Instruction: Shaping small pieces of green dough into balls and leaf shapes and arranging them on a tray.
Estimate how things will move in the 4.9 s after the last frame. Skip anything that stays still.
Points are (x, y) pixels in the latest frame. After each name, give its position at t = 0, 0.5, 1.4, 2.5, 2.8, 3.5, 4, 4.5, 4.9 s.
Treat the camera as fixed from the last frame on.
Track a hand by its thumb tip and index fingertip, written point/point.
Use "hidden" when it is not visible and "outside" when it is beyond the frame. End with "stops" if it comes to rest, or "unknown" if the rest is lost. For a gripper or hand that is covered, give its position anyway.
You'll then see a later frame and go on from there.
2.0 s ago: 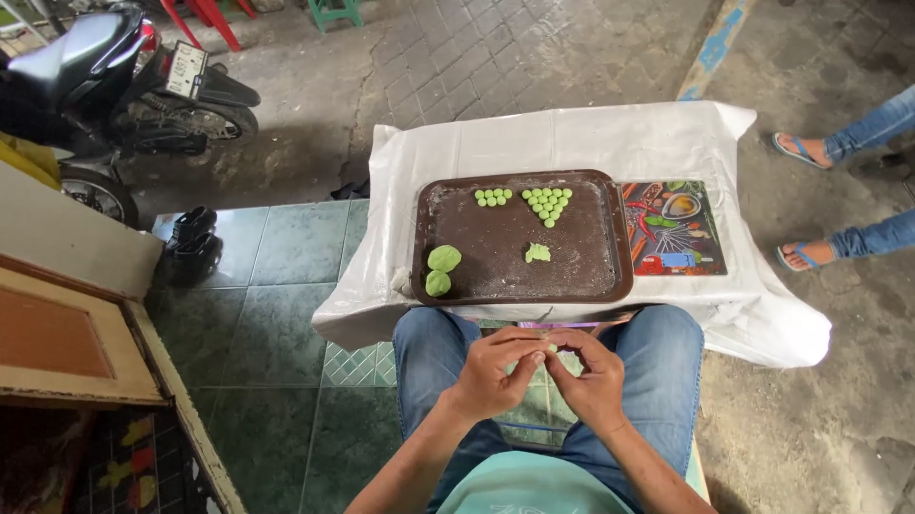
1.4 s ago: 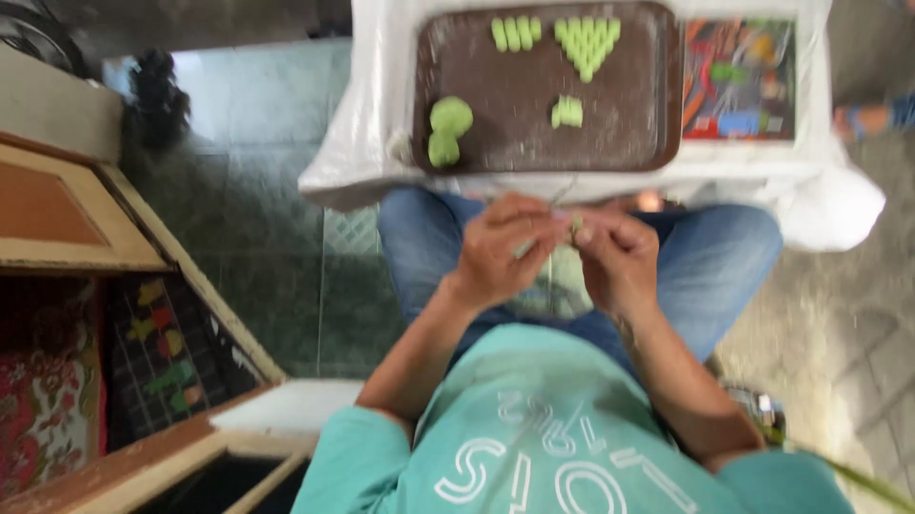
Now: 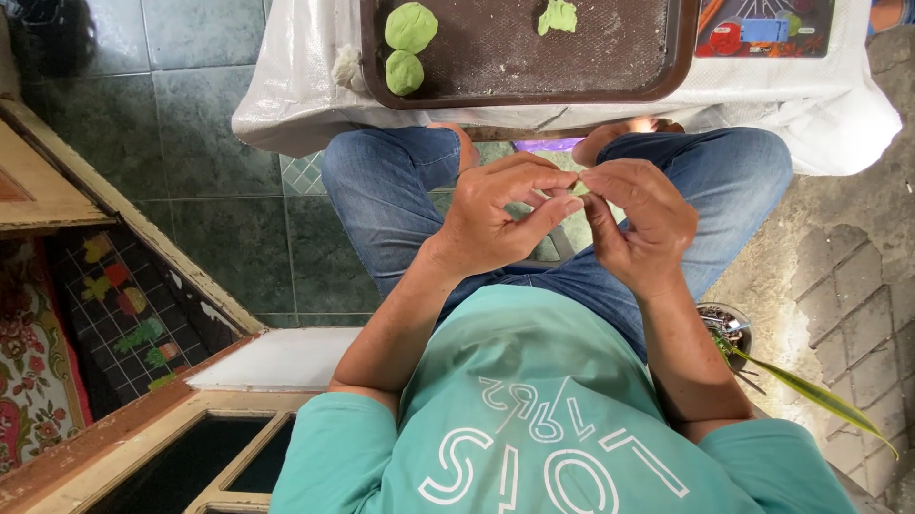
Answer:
small piece of green dough: (579, 190) (579, 195) (580, 196) (563, 202) (561, 206) (561, 206) (562, 200) stops
left hand: (572, 199)/(578, 180) (566, 198)/(573, 184) (561, 202)/(568, 197) (568, 212)/(563, 190) (558, 210)/(558, 193) (550, 206)/(553, 200) (546, 195)/(557, 183) (547, 195)/(558, 186) (542, 190)/(553, 180)
right hand: (581, 188)/(583, 182) (582, 202)/(589, 182) (579, 211)/(591, 188) (558, 213)/(575, 192) (555, 213)/(571, 196) (550, 220)/(571, 192) (563, 208)/(582, 166) stops

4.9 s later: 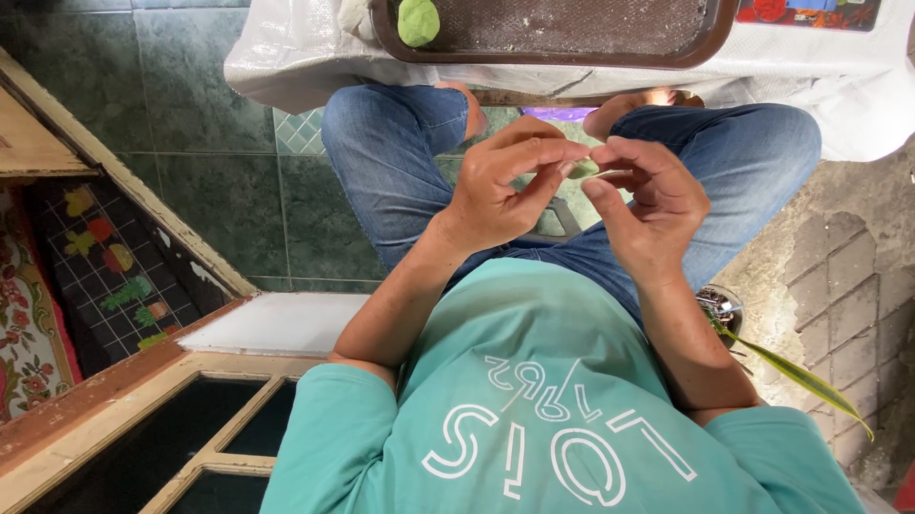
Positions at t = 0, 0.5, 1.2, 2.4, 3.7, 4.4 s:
left hand: (571, 158)/(585, 147) (571, 165)/(587, 153) (576, 177)/(587, 149) (577, 169)/(587, 128) (570, 165)/(582, 146) (573, 170)/(575, 121)
right hand: (588, 177)/(611, 145) (587, 172)/(599, 161) (591, 164)/(592, 162) (605, 169)/(620, 127) (584, 170)/(588, 159) (595, 175)/(588, 158)

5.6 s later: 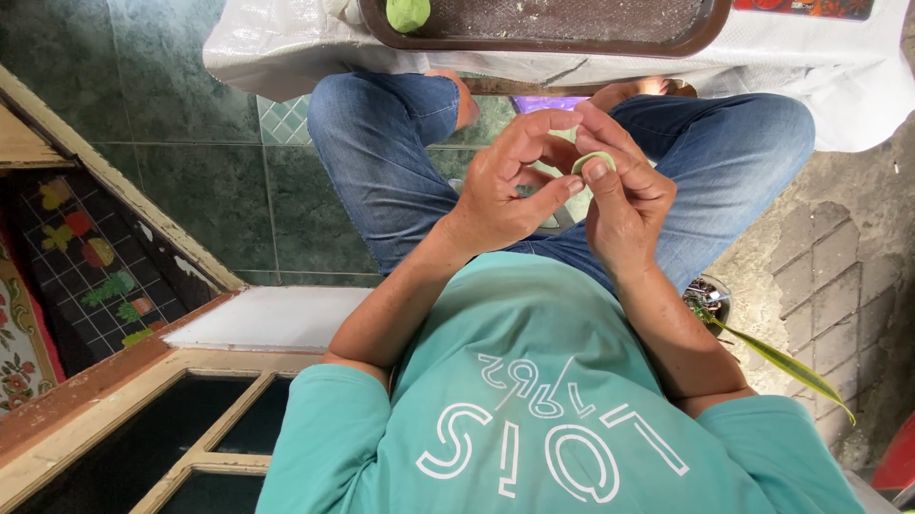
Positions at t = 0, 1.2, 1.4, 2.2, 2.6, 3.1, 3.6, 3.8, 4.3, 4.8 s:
small piece of green dough: (593, 163) (589, 175) (583, 170) (584, 172) (582, 172) (582, 175) (578, 190) (580, 187) (582, 184) (568, 178)
left hand: (576, 181)/(574, 118) (567, 172)/(575, 117) (574, 183)/(570, 110) (561, 178)/(562, 101) (555, 176)/(550, 96) (555, 180)/(558, 106) (552, 181)/(558, 113) (554, 184)/(557, 111) (566, 184)/(566, 112) (565, 185)/(566, 112)
right hand: (590, 158)/(582, 136) (563, 180)/(567, 148) (589, 163)/(577, 141) (564, 189)/(571, 143) (574, 174)/(569, 168) (569, 176)/(567, 152) (560, 202)/(564, 149) (564, 201)/(561, 150) (551, 222)/(565, 128) (573, 167)/(559, 151)

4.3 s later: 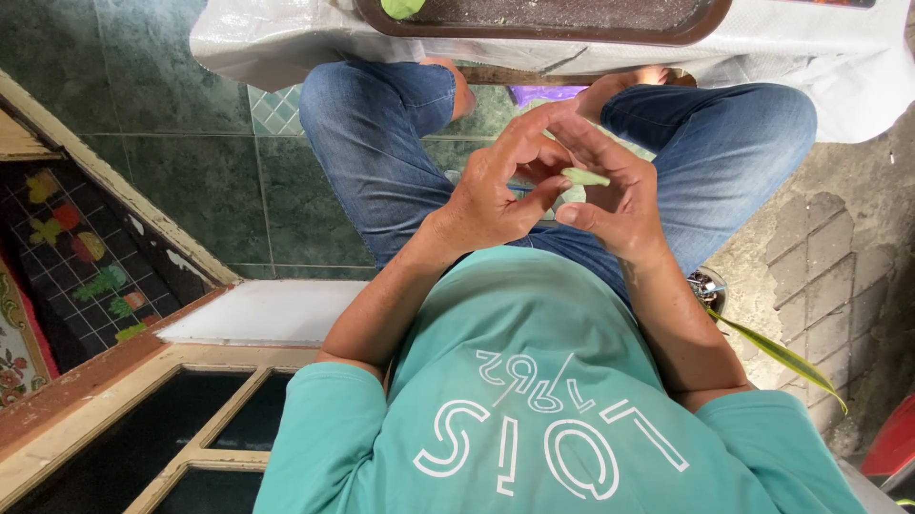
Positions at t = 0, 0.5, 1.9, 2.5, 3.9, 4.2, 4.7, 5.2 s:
small piece of green dough: (583, 177) (569, 170) (559, 152) (549, 163) (548, 169) (551, 162) (551, 159) (554, 155)
left hand: (566, 176)/(567, 102) (565, 178)/(567, 102) (561, 157)/(562, 132) (561, 172)/(571, 137) (537, 189)/(549, 141) (525, 167)/(547, 130) (538, 162)/(546, 125) (542, 158)/(543, 132)
right hand: (550, 216)/(565, 119) (573, 159)/(559, 142) (561, 167)/(555, 156) (557, 178)/(560, 173) (566, 175)/(577, 174) (578, 166)/(582, 158) (562, 169)/(557, 159) (547, 177)/(555, 160)

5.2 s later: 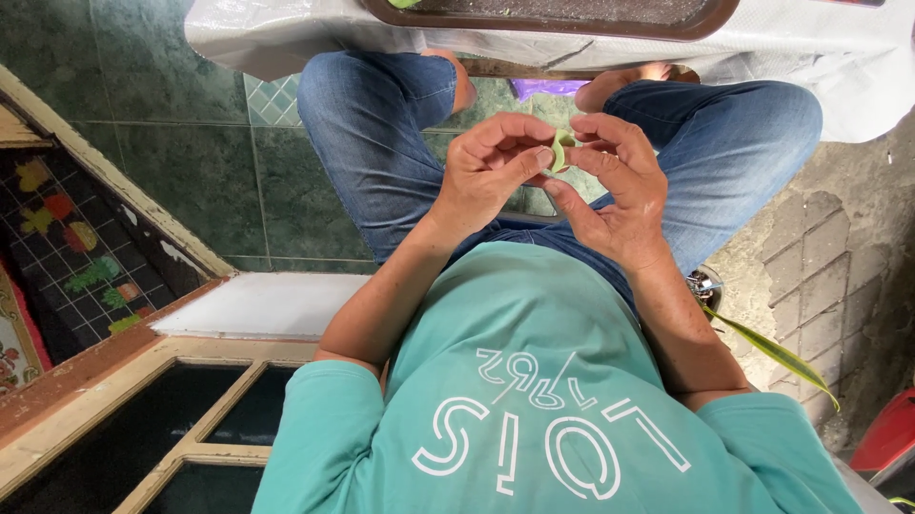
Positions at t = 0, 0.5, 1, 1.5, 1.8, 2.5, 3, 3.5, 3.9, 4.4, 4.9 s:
small piece of green dough: (559, 151) (566, 158) (535, 172) (535, 176) (532, 174) hidden hidden hidden hidden hidden (536, 156)
left hand: (547, 154)/(548, 128) (549, 159)/(565, 138) (548, 173)/(527, 178) (554, 178)/(536, 180) (541, 180)/(530, 174) (544, 191)/(535, 192) (538, 192)/(516, 197) (550, 196)/(528, 193) (545, 195)/(523, 196) (545, 178)/(529, 189) (516, 162)/(563, 71)
right hand: (552, 174)/(560, 157) (571, 169)/(571, 156) (549, 185)/(538, 176) (540, 190)/(535, 181) (518, 206)/(532, 180) (500, 218)/(533, 197) (497, 219)/(531, 202) (505, 222)/(531, 198) (506, 218)/(530, 199) (516, 217)/(533, 194) (532, 186)/(557, 136)

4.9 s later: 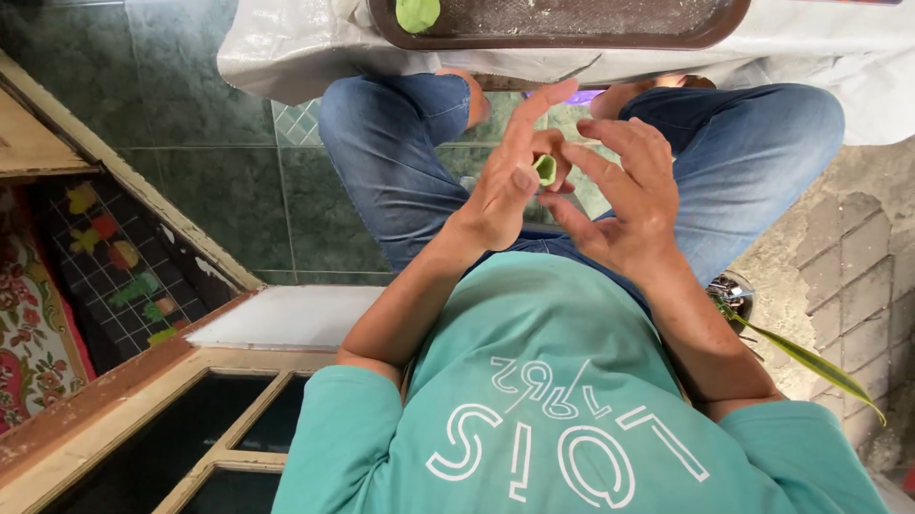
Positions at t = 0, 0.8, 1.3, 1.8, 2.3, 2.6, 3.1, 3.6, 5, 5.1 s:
small piece of green dough: (545, 168) (591, 171) (580, 173) (576, 175) (590, 178) (585, 176) (584, 181) stops
left hand: (524, 175)/(570, 85) (570, 180)/(579, 151) (567, 178)/(566, 159) (567, 177)/(567, 153) (585, 190)/(588, 161) (574, 185)/(574, 155) (567, 181)/(575, 159) (569, 184)/(571, 174) stops
right hand: (543, 198)/(566, 148) (592, 182)/(633, 135) (587, 181)/(592, 158) (576, 192)/(594, 165) (598, 190)/(613, 164) (584, 190)/(597, 164) (577, 195)/(590, 167) (586, 194)/(587, 167) (577, 192)/(592, 170) (576, 191)/(590, 171)

